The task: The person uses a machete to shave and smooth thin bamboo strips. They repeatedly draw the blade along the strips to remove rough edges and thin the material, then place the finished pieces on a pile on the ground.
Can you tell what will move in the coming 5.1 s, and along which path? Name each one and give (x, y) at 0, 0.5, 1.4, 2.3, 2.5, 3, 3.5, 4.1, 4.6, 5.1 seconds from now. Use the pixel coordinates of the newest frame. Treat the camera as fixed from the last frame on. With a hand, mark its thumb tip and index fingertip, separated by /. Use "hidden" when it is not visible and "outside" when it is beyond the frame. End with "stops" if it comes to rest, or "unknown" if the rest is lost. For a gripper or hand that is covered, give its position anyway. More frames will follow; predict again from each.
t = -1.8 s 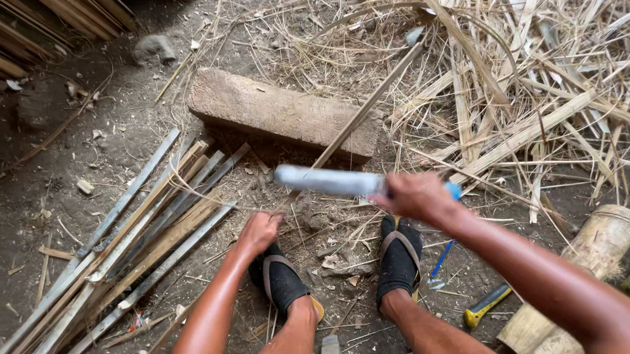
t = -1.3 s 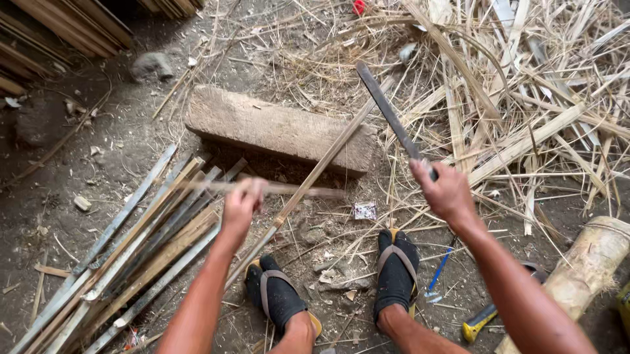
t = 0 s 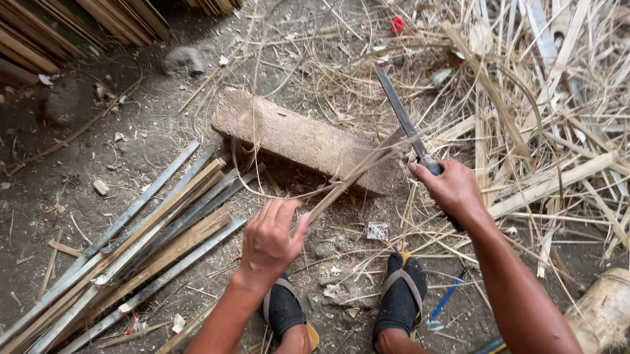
machete with blue handle: (411, 136) (432, 167) (427, 198) (427, 153) (375, 136) (507, 115) (416, 169) (401, 185) (380, 207) (320, 263)
long tan bamboo strip: (317, 209) (308, 167) (400, 110) (274, 201) (248, 203) (291, 179) (291, 186) (291, 176) (199, 168) (127, 162)
left hand: (306, 218)/(297, 205) (308, 156)/(302, 152) (386, 130)/(374, 142) (264, 213)/(257, 208) (239, 224)/(234, 218) (287, 197)/(282, 188) (241, 257)/(229, 240) (260, 245)/(253, 252) (219, 183)/(225, 208) (151, 184)/(222, 201)
right hand: (414, 174)/(431, 192) (427, 206)/(432, 214) (419, 243)/(422, 251) (427, 172)/(428, 186) (382, 146)/(379, 159) (499, 131)/(493, 133) (416, 219)/(429, 205) (405, 232)/(409, 239) (370, 257)/(374, 255) (313, 324)/(331, 299)

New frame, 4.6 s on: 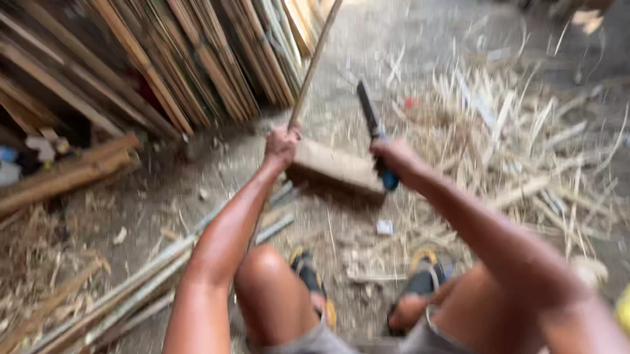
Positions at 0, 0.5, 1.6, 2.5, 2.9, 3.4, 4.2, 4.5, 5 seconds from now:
machete with blue handle: (374, 126) (348, 183) (284, 200) (310, 203) (312, 173) (337, 175) (353, 190) (357, 192) (288, 161)
long tan bamboo strip: (293, 120) (294, 80) (151, 174) (140, 184) (115, 139) (111, 120) (139, 107) (145, 117) (159, 142)
left hand: (301, 126)/(300, 146) (302, 83)/(314, 103) (200, 157)/(226, 175) (185, 161)/(212, 181) (113, 117)/(158, 146) (120, 98)/(160, 129) (152, 99)/(184, 120) (159, 115)/(193, 121) (203, 136)/(222, 150)
right hand: (372, 152)/(375, 159) (345, 220)/(355, 213) (310, 247)/(317, 235) (325, 239)/(329, 230) (327, 216)/(331, 207) (342, 207)/(347, 196) (354, 221)/(360, 214) (359, 216)/(365, 209) (307, 217)/(314, 212)

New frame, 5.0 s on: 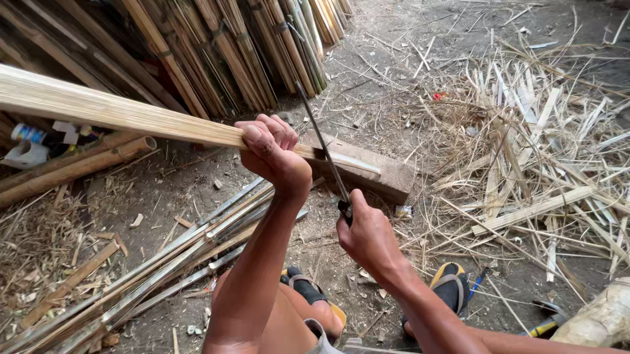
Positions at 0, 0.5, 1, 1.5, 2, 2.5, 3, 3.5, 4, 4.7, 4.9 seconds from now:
machete with blue handle: (330, 162) (315, 163) (330, 176) (364, 192) (386, 187) (387, 198) (386, 181) (394, 204) (330, 170) (400, 192) (375, 182)
long tan bamboo strip: (212, 133) (213, 133) (191, 133) (186, 138) (185, 112) (180, 117) (195, 107) (205, 110) (233, 133) (197, 124) (203, 116)
left hand: (258, 129)/(272, 145) (243, 127)/(266, 145) (210, 125)/(238, 143) (208, 127)/(232, 140) (201, 114)/(227, 129) (200, 103)/(225, 118) (213, 105)/(242, 124) (226, 103)/(250, 115) (272, 121)/(288, 150) (223, 102)/(243, 136) (233, 93)/(242, 130)
right hand: (345, 223)/(353, 218) (348, 216)/(351, 208) (350, 203)/(351, 198) (370, 215)/(376, 205) (382, 216)/(391, 205) (388, 219)/(395, 212) (386, 215)/(393, 212) (397, 232)/(406, 223) (356, 229)/(366, 220) (398, 222)/(405, 216) (378, 220)/(387, 215)

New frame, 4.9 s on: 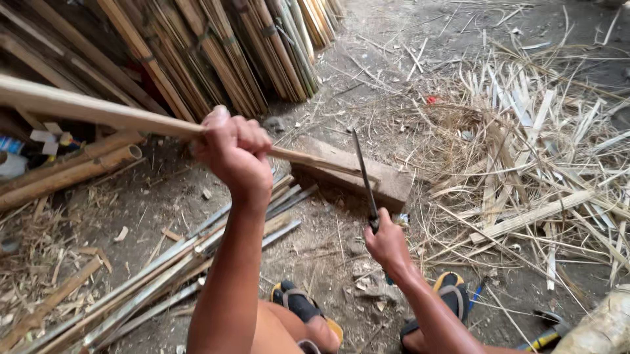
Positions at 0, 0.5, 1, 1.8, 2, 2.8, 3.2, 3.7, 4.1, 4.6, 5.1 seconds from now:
machete with blue handle: (367, 187) (329, 183) (356, 175) (369, 173) (381, 201) (391, 196) (379, 185) (329, 154) (330, 151) (335, 160) (371, 176)
long tan bamboo strip: (182, 129) (195, 131) (167, 124) (142, 130) (154, 136) (166, 120) (216, 104) (220, 99) (213, 95) (205, 96) (192, 79)
left hand: (214, 104)/(224, 142) (246, 123)/(244, 150) (194, 110)/(204, 140) (168, 114)/(183, 140) (174, 117)/(187, 143) (180, 102)/(209, 129) (262, 120)/(279, 143) (264, 112)/(276, 140) (251, 112)/(266, 140) (236, 98)/(253, 131) (223, 90)/(246, 123)
right hand: (371, 225)/(380, 220) (350, 240)/(360, 236) (374, 217)/(380, 213) (378, 221)/(385, 215) (383, 222)/(390, 214) (394, 228)/(401, 217) (388, 227)/(393, 219) (346, 206)/(358, 202) (353, 213)/(360, 205) (357, 214)/(361, 208) (386, 224)/(392, 218)

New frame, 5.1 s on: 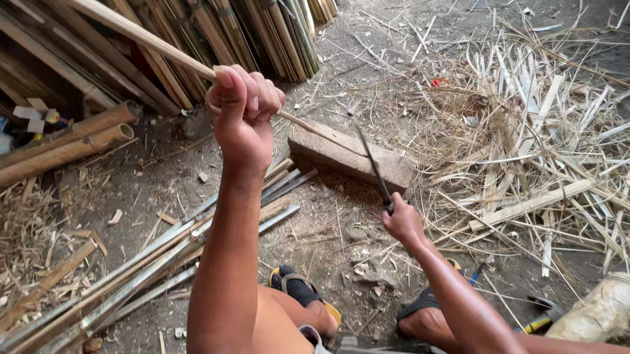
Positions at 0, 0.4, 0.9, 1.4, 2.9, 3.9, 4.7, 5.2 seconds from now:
machete with blue handle: (376, 172) (384, 178) (345, 158) (375, 171) (394, 207) (300, 230) (258, 237) (295, 210)
long tan bamboo strip: (197, 68) (211, 68) (228, 86) (207, 88) (243, 127) (184, 324) outside outside
pale green bamboo strip: hidden hidden hidden hidden hidden (108, 295) (108, 295) (178, 263)
left hand: (230, 81)/(253, 116) (239, 77)/(264, 111) (265, 88)/(286, 118) (229, 80)/(255, 111) (308, 136)/(305, 134) (242, 264)/(243, 263) (202, 259)/(188, 239) (238, 243)/(240, 239)
right hand: (391, 221)/(396, 215) (394, 216)/(400, 205) (357, 212)/(365, 209) (386, 214)/(390, 200) (384, 224)/(391, 225) (322, 251)/(324, 242) (281, 264)/(287, 258) (308, 239)/(315, 236)

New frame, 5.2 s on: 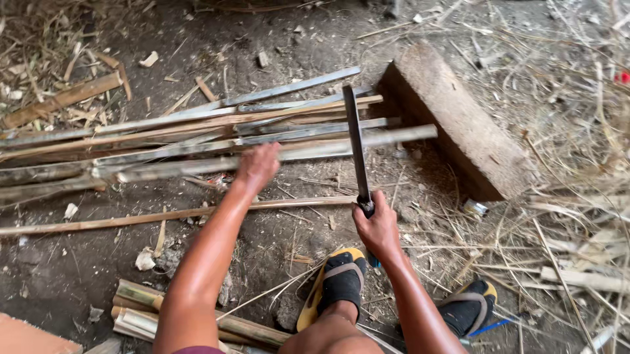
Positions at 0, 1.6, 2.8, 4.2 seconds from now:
machete with blue handle: (358, 162) (499, 198) (495, 200) (427, 169)
pale green bamboo strip: (202, 166) (603, 158) (626, 153) outside
left hand: (270, 154)/(273, 149) (390, 161)/(397, 160) (382, 171)/(380, 149) (420, 139)/(427, 144)
right hand: (356, 205)/(364, 204) (469, 222)/(475, 226) (466, 233)/(472, 236) (394, 200)/(392, 198)

